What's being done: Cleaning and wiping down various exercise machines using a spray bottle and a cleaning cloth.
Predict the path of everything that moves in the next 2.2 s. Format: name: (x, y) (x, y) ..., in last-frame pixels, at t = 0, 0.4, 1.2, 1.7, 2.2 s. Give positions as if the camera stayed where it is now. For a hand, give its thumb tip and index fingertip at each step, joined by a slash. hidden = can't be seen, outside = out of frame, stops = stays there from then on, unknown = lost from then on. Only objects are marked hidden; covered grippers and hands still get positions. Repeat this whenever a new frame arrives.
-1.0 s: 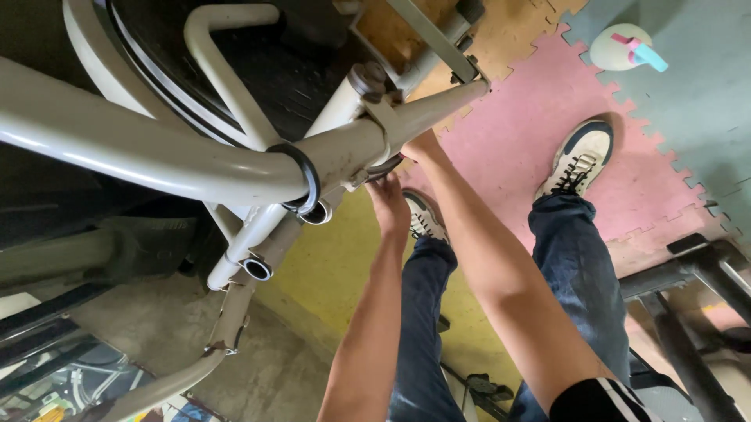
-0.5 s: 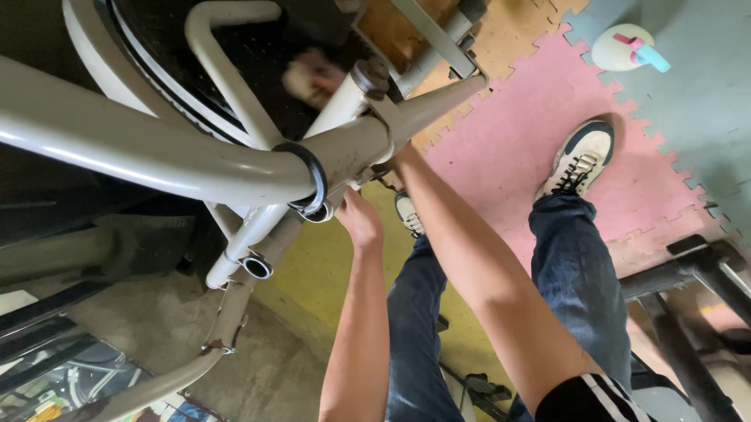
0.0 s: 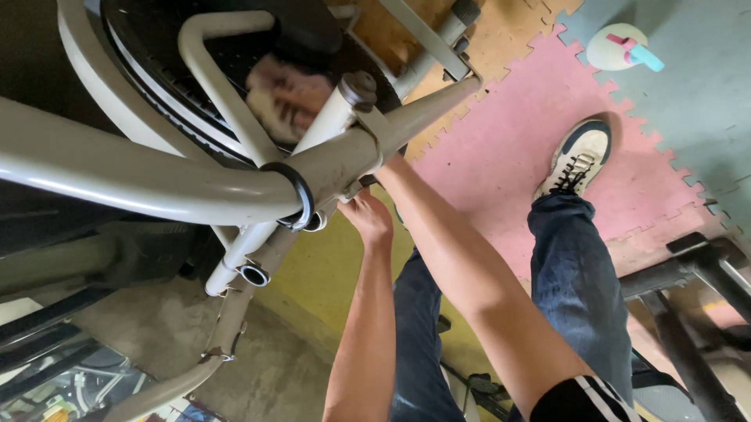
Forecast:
beige and pink cleaning cloth: (269, 102) (289, 94) (280, 104) (309, 105) (312, 83)
left hand: (352, 179)/(352, 169) (360, 183)/(369, 174) (351, 192)/(343, 178) (355, 189)/(350, 178) (366, 184)/(364, 173)
right hand: (356, 149)/(354, 143) (366, 141)/(366, 133) (345, 150)/(342, 147) (347, 157)/(343, 152) (343, 166)/(340, 162)

